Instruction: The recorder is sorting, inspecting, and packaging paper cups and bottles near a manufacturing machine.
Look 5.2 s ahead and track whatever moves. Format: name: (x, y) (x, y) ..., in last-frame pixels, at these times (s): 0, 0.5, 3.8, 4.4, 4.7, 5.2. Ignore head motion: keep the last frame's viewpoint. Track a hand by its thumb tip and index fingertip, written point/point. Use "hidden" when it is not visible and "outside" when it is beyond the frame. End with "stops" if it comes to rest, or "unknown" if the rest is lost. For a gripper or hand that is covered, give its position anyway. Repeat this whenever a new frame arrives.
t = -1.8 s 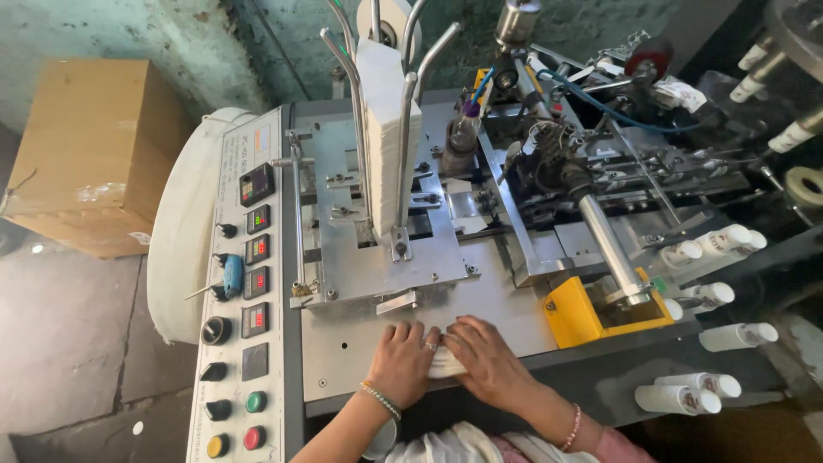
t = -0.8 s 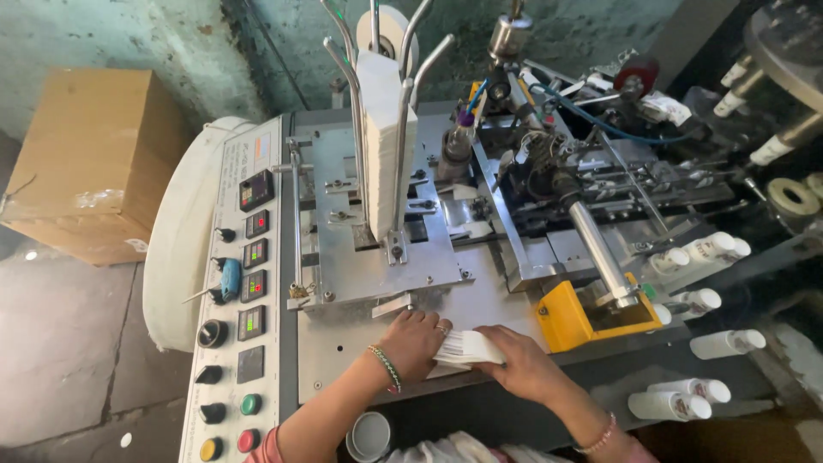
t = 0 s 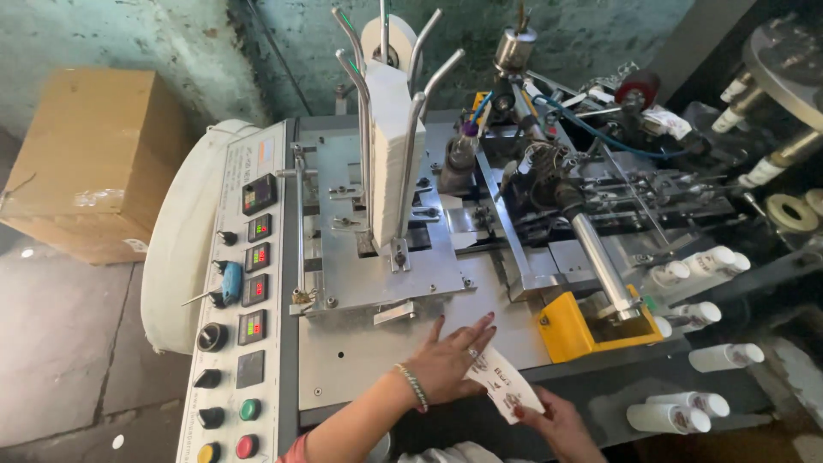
bundle of flat paper cup blanks: (504, 383) (485, 6) hidden hidden hidden hidden
left hand: (486, 398)/(491, 328) (375, 417)/(379, 408) outside outside outside outside
right hand: (523, 409)/(518, 390) (536, 58)/(568, 11) outside outside outside outside

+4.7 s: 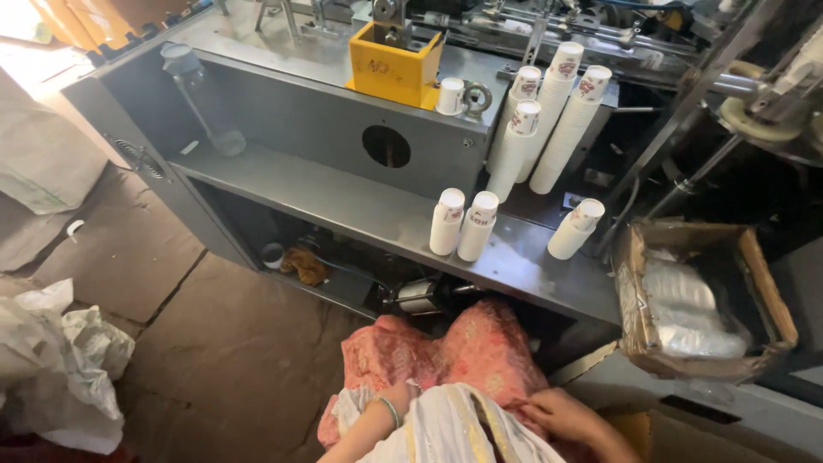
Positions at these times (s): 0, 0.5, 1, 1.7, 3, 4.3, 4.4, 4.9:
short stack of paper cups: (477, 225) (477, 225) (477, 225) (477, 225) (464, 229) (450, 201) stops
medium stack of paper cups: (512, 149) (512, 149) (512, 149) (512, 149) (512, 149) (557, 256) (556, 257) (529, 243)
left hand: (413, 386)/(415, 372) (430, 427)/(421, 427) outside outside (437, 249)/(436, 219) (535, 290)/(521, 267) (532, 290)/(517, 263) (491, 274)/(487, 285)
right hand: (521, 410)/(520, 410) (556, 443)/(573, 454) (618, 372)/(625, 356) (540, 320)/(535, 303) (476, 228)/(485, 219) (575, 231)/(576, 194) (559, 245)/(560, 202) (509, 254)/(512, 221)

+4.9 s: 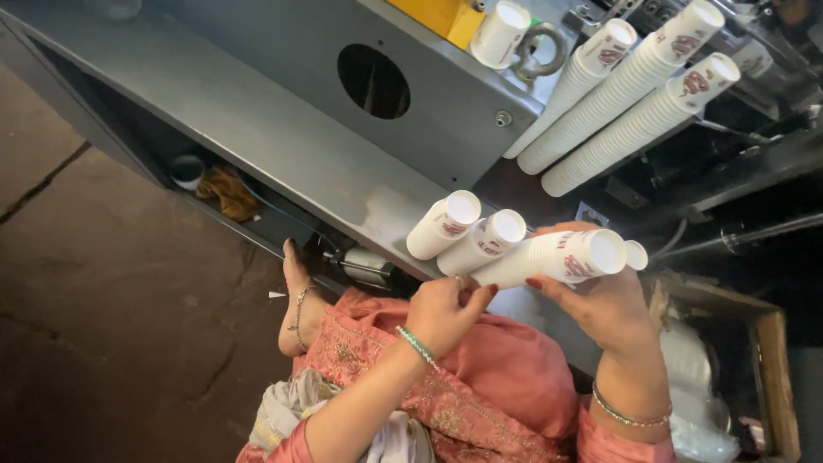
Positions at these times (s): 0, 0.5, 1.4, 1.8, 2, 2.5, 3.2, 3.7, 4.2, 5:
short stack of paper cups: (442, 225) (442, 225) (442, 225) (447, 224) (459, 234) (453, 238) stops
short stack of paper cups: (633, 256) (633, 256) (594, 280) (512, 251) (504, 247) (514, 247) (521, 211) stops
medium stack of paper cups: (550, 260) (552, 256) (562, 225) stops
tall stack of paper cups: (638, 126) (638, 126) (638, 126) (638, 126) (638, 126) (638, 126) (638, 126) (675, 109) (675, 180) (575, 239)
left hand: (491, 288)/(478, 295) (508, 280)/(490, 298) (495, 282)/(472, 282) (438, 255)/(426, 221) (441, 261)/(434, 229) (483, 273)/(465, 289) (513, 283)/(488, 289) (510, 282)/(503, 277) (507, 282)/(491, 282) (469, 295)/(446, 293)
right hand: (531, 282)/(549, 237) (528, 282)/(545, 238) (590, 296)/(614, 265) (503, 274)/(521, 229) (499, 274)/(512, 230) (505, 275)/(517, 238) (730, 75)/(800, 38) (693, 68)/(749, 30) (657, 203)/(674, 151) (519, 286)/(539, 234)

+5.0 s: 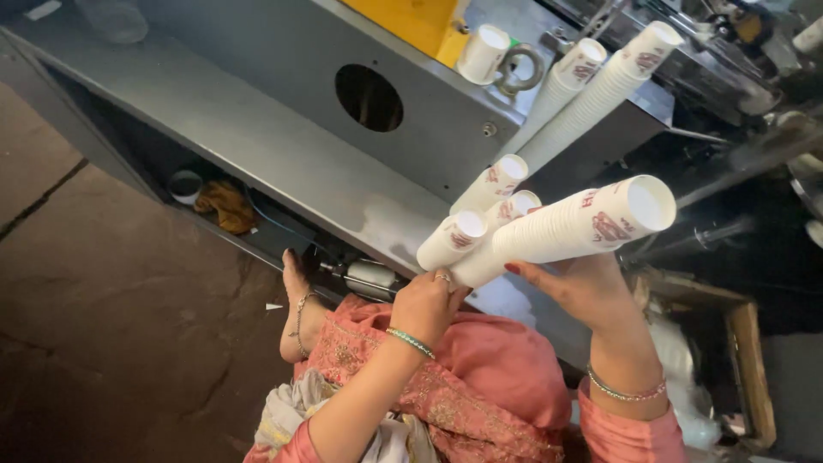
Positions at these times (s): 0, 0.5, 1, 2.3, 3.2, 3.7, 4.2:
tall stack of paper cups: (561, 231) (570, 225) (560, 214) (532, 222) stops
small stack of a few paper cups: hidden hidden hidden (525, 258) (530, 253) (555, 227) (541, 291)
left hand: (467, 287)/(445, 287) (473, 271)/(461, 284) (485, 258)/(481, 286) (434, 269)/(435, 239) (489, 281)/(480, 297) (476, 266)/(469, 293) (471, 284)/(463, 290)
right hand: (512, 271)/(528, 224) (509, 267)/(525, 216) (511, 256)/(520, 216) (470, 287)/(483, 251) (506, 269)/(518, 235) (534, 241)/(556, 207) (528, 301)/(555, 284)

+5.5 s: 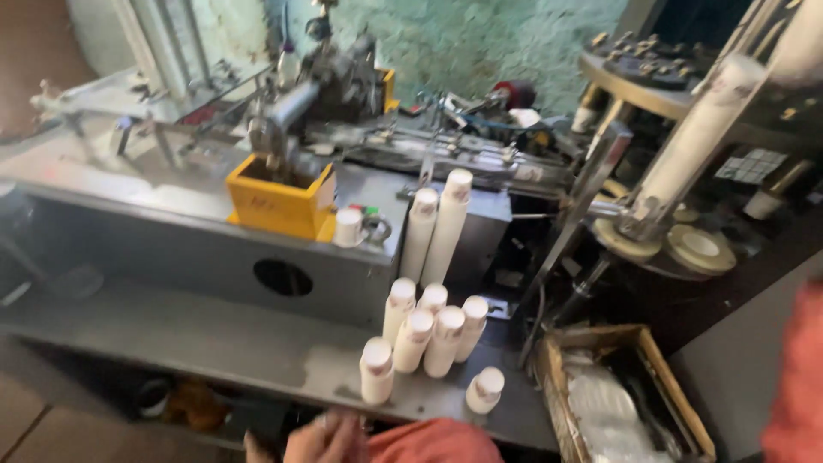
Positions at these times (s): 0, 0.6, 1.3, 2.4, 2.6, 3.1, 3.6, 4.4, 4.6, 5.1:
short stack of paper cups: (377, 370) (377, 370) (377, 370) (377, 370) (377, 370) (376, 382) (398, 383) (385, 393) (377, 389) (377, 389)
long stack of paper cups: (694, 141) (447, 409) (457, 386) (451, 361) (465, 341) (513, 397) (461, 393) (450, 399) (443, 395) (437, 393)
left hand: (347, 413)/(354, 409) (365, 431)/(352, 416) (410, 434)/(393, 418) (402, 404)/(412, 431) (397, 397)/(405, 424) (382, 407)/(367, 392) (400, 412)/(386, 384) (383, 427)/(371, 424) (405, 425)/(401, 436) (418, 419)/(423, 449)
right hand: (737, 266)/(739, 236) (504, 395)/(500, 372) (422, 419)/(419, 377) (398, 397)/(410, 363) (407, 378)/(419, 348) (483, 420)/(500, 398) (435, 418)/(451, 396) (435, 429)/(439, 405) (430, 417)/(432, 377) (419, 409)/(416, 372)

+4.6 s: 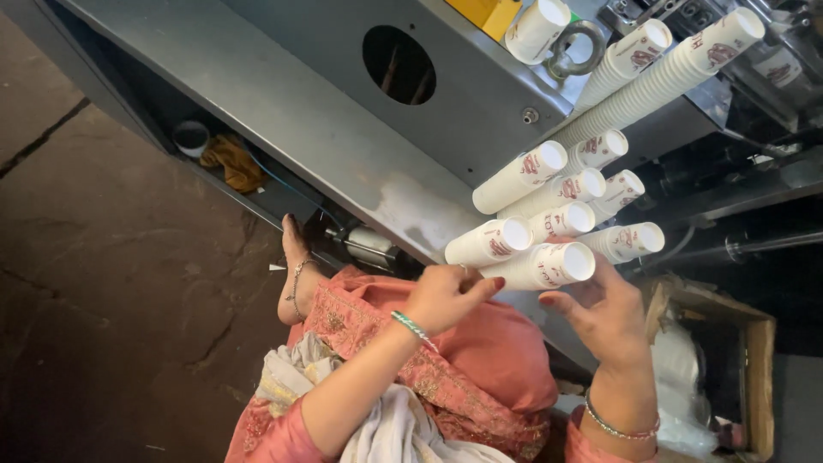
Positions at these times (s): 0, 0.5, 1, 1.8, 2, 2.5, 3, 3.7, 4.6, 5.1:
long stack of paper cups: (538, 268) (533, 264) (517, 265) (510, 264) (522, 262) (526, 261) (512, 285) (544, 318) (571, 318) (565, 322)
small stack of a few paper cups: hidden hidden (616, 270) (629, 275) (705, 292) (648, 299) stops
left hand: (495, 284)/(478, 288) (512, 284)/(497, 310) (507, 279)/(490, 305) (510, 283)/(492, 301) (509, 287)/(489, 302) (497, 283)/(491, 270) (524, 314)/(508, 277) (533, 348)/(511, 303) (522, 349)/(516, 285) (526, 354)/(523, 294)
right hand: (541, 295)/(556, 252) (535, 282)/(552, 242) (571, 283)/(598, 242) (565, 294)/(590, 254) (623, 299)/(661, 271) (568, 293)/(579, 262) (496, 329)/(507, 287) (561, 334)/(560, 289) (585, 339)/(589, 290) (578, 348)/(576, 294)

